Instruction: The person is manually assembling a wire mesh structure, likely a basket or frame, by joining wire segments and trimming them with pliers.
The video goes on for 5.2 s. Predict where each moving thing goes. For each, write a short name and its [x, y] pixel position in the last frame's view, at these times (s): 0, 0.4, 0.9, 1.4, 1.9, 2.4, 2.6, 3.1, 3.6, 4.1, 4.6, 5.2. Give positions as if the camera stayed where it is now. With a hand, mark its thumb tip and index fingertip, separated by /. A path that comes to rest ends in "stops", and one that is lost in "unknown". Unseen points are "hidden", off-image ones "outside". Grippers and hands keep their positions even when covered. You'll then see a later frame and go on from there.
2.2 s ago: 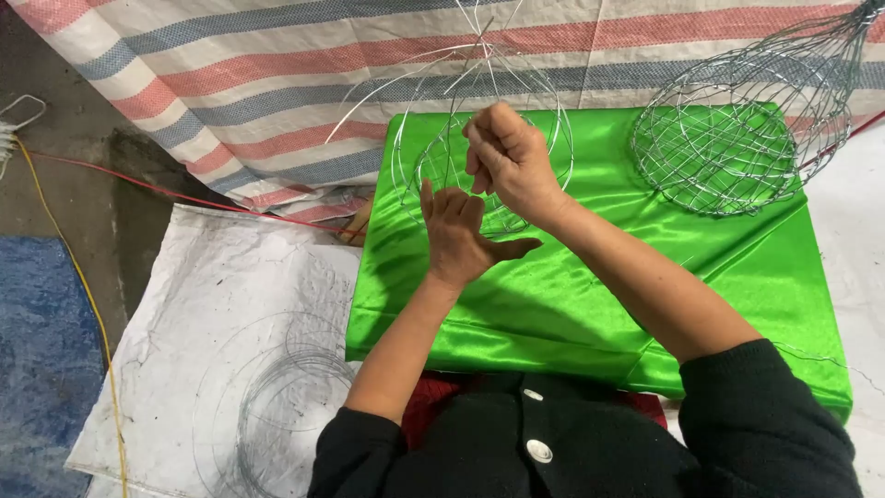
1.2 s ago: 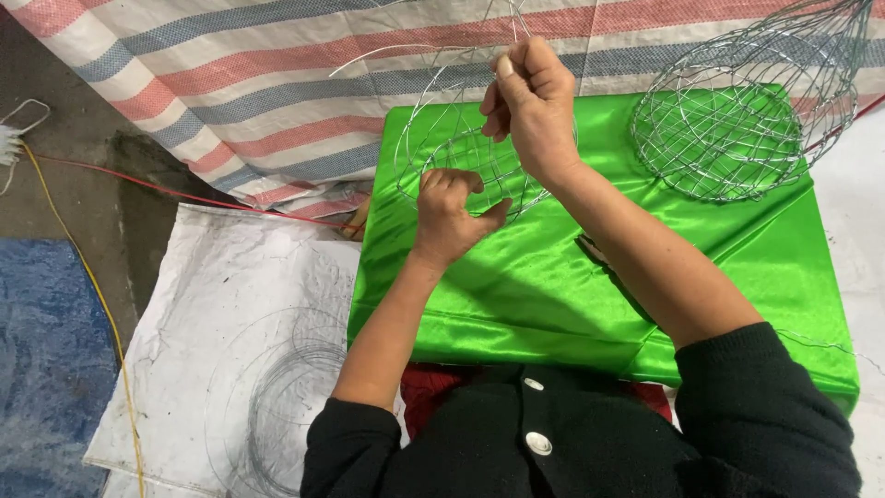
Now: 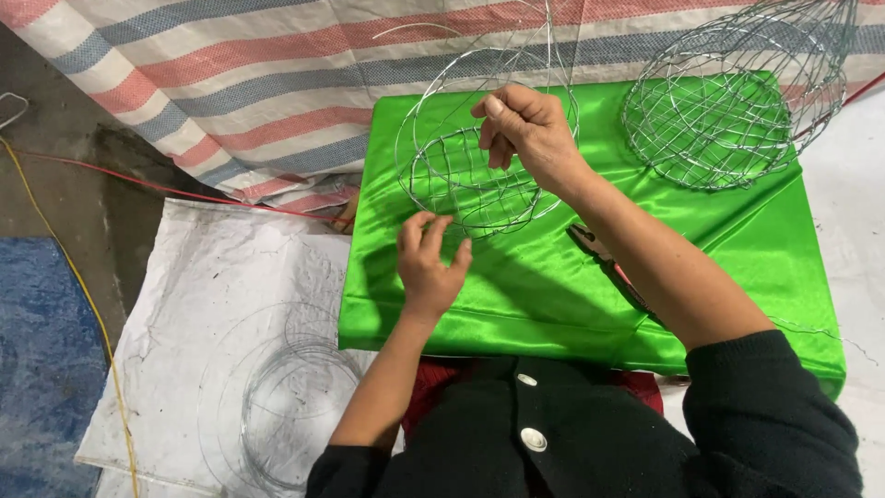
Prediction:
left hand: [464, 239]/[449, 220] [491, 228]/[473, 219] [498, 231]/[482, 222] [498, 228]/[489, 214] [513, 222]/[493, 195] [516, 232]/[496, 197] [517, 232]/[500, 205] [509, 234]/[489, 189] [506, 225]/[498, 209] [497, 209]/[493, 218] stops
right hand: [487, 104]/[475, 117] [490, 105]/[481, 127] [475, 101]/[471, 125] [503, 148]/[497, 151] [488, 146]/[488, 153] [480, 143]/[482, 149] [485, 140]/[486, 147] [480, 134]/[483, 142] [482, 139]/[482, 141] [492, 189]/[482, 170] [481, 181]/[482, 177] [485, 138]/[496, 169]

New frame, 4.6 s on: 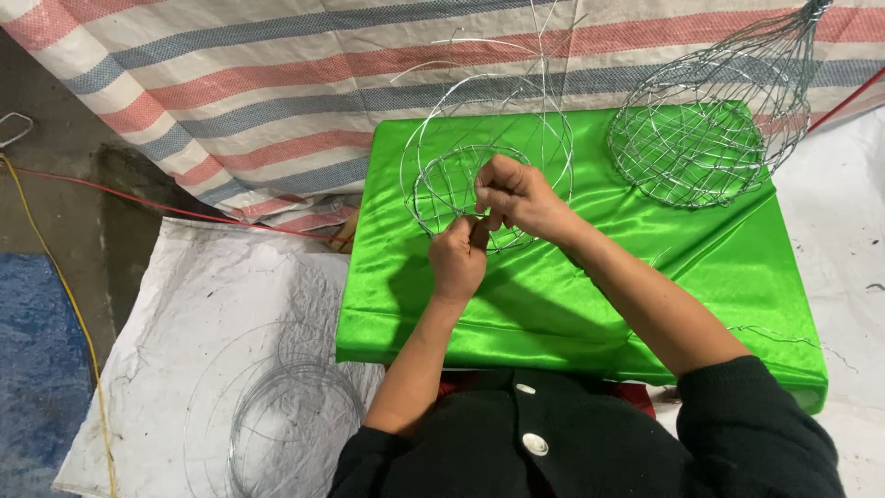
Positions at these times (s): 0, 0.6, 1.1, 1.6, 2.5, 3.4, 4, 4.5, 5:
unfinished wire basket frame: [483, 163] [482, 162] [480, 164] [480, 162] [481, 168] [484, 170] [482, 171] [493, 171] [496, 176]
left hand: [485, 224]/[483, 231] [491, 223]/[487, 234] [424, 166]/[383, 145] [375, 178]/[394, 158] [400, 177]/[389, 158] [401, 178]/[405, 162] [397, 186]/[409, 180] [495, 246]/[490, 227] [505, 243]/[510, 234]
right hand: [477, 194]/[478, 190] [480, 153]/[491, 182] [545, 135]/[544, 123] [561, 108]/[546, 99] [593, 102]/[568, 93] [574, 181]/[569, 177] [568, 176]/[553, 160] [586, 186]/[570, 168] [589, 199]/[575, 179]

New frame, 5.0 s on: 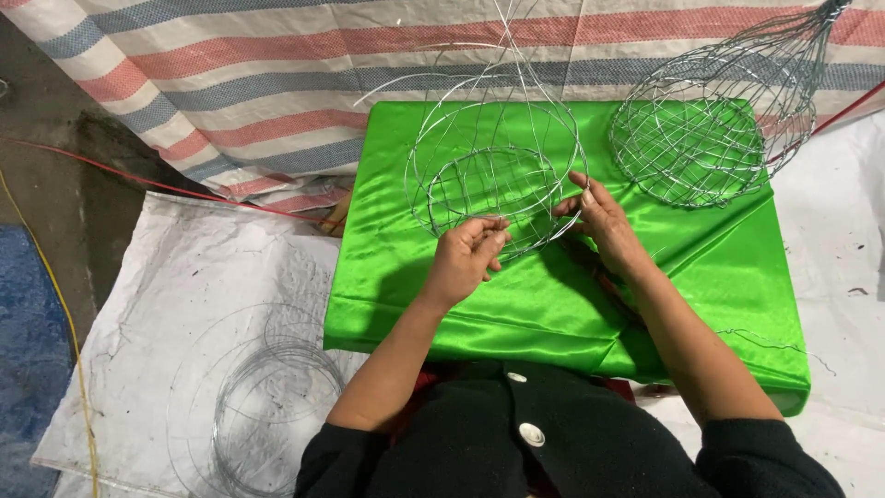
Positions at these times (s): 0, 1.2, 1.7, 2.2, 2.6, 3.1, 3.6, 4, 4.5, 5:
left hand: [502, 236]/[508, 227] [495, 222]/[510, 231] [489, 223]/[505, 232] [486, 222]/[503, 234] [484, 217]/[503, 225] [483, 219]/[501, 230] [483, 213]/[499, 224] [488, 218]/[503, 227] [494, 219]/[501, 224] [494, 224]/[501, 228]
right hand: [589, 194]/[575, 172] [493, 138]/[492, 169] [498, 142]/[495, 175] [499, 203]/[492, 214] [517, 172]/[507, 198] [498, 218]/[493, 223] [524, 323]/[508, 296] [533, 316]/[510, 294] [592, 301]/[575, 290] [566, 245]/[550, 265]

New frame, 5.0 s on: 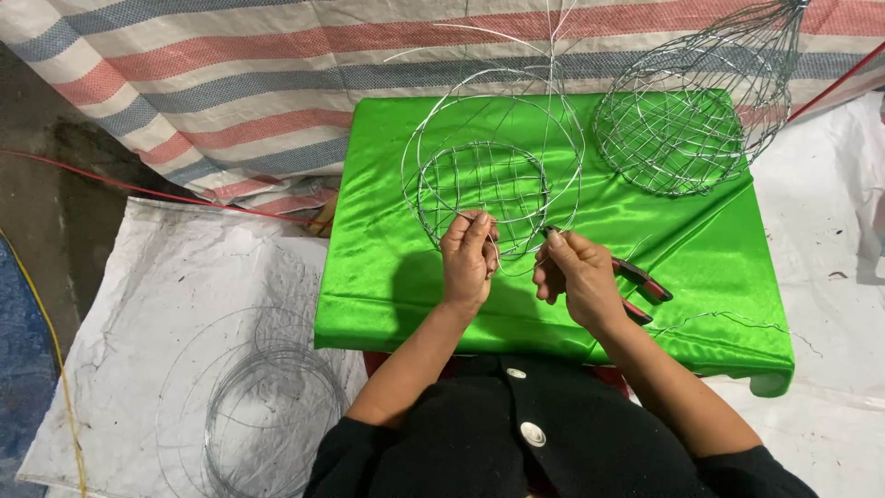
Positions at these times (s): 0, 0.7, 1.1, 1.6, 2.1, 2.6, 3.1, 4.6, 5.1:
unfinished wire basket frame: [488, 163] [488, 165] [491, 163] [489, 164] [488, 165] [483, 164] [487, 162] [474, 168] [469, 167]
right hand: [554, 234]/[539, 255] [509, 251]/[510, 276] [501, 236]/[502, 262] [510, 282]/[506, 267] [512, 257]/[507, 259] [496, 251]/[493, 254] [495, 208]/[502, 203] [466, 191]/[464, 191] [472, 177]/[471, 191]

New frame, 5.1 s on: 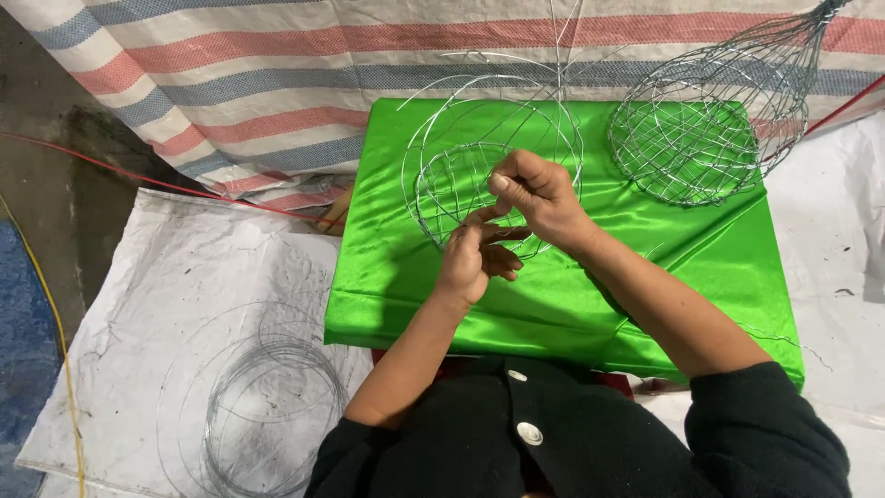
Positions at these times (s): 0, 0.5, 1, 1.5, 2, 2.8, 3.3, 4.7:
left hand: [483, 215]/[504, 211] [490, 227]/[511, 214] [491, 215]/[512, 222] [496, 221]/[504, 234] [503, 229]/[505, 233] [509, 230]/[511, 236] [507, 230]/[508, 233] [486, 268]/[472, 249]
right hand: [494, 176]/[492, 190] [501, 151]/[499, 165] [517, 132]/[513, 147] [522, 93]/[525, 119] [520, 167]/[535, 151] [508, 187]/[511, 202] [511, 170]/[512, 196] [531, 161]/[525, 171]

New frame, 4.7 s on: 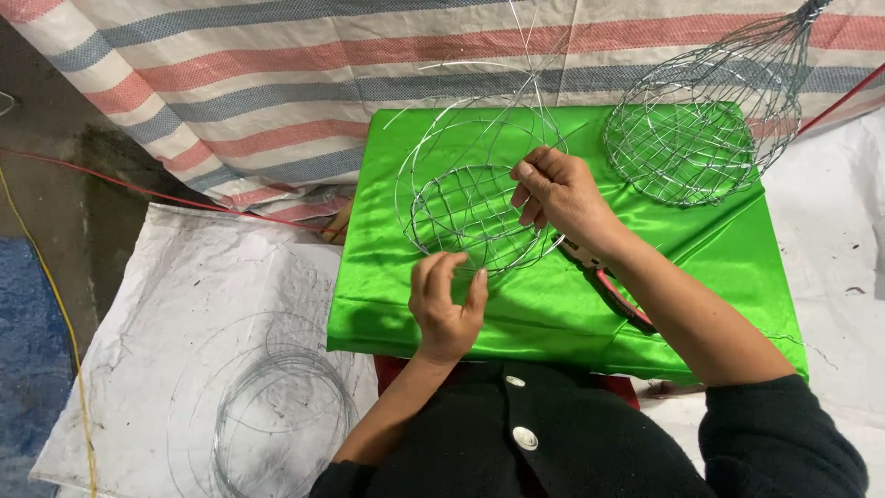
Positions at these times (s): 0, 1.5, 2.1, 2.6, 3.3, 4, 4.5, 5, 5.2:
unfinished wire basket frame: [480, 183] [484, 175] [487, 168] [488, 170] [494, 168] [470, 164] [452, 160] [433, 154] [431, 156]
left hand: [479, 271]/[465, 253] [464, 199]/[467, 219] [448, 203]/[458, 224] [446, 208]/[458, 227] [459, 173]/[464, 174] [432, 146]/[423, 139] [403, 133]/[394, 127] [369, 119]/[378, 122] [371, 119]/[377, 123]
right hand: [519, 165]/[515, 176] [479, 237]/[513, 175] [469, 234]/[485, 196] [472, 237]/[476, 212] [477, 240]/[489, 221] [458, 242]/[481, 232] [449, 237]/[471, 221] [468, 214]/[463, 160] [466, 217]/[460, 158]

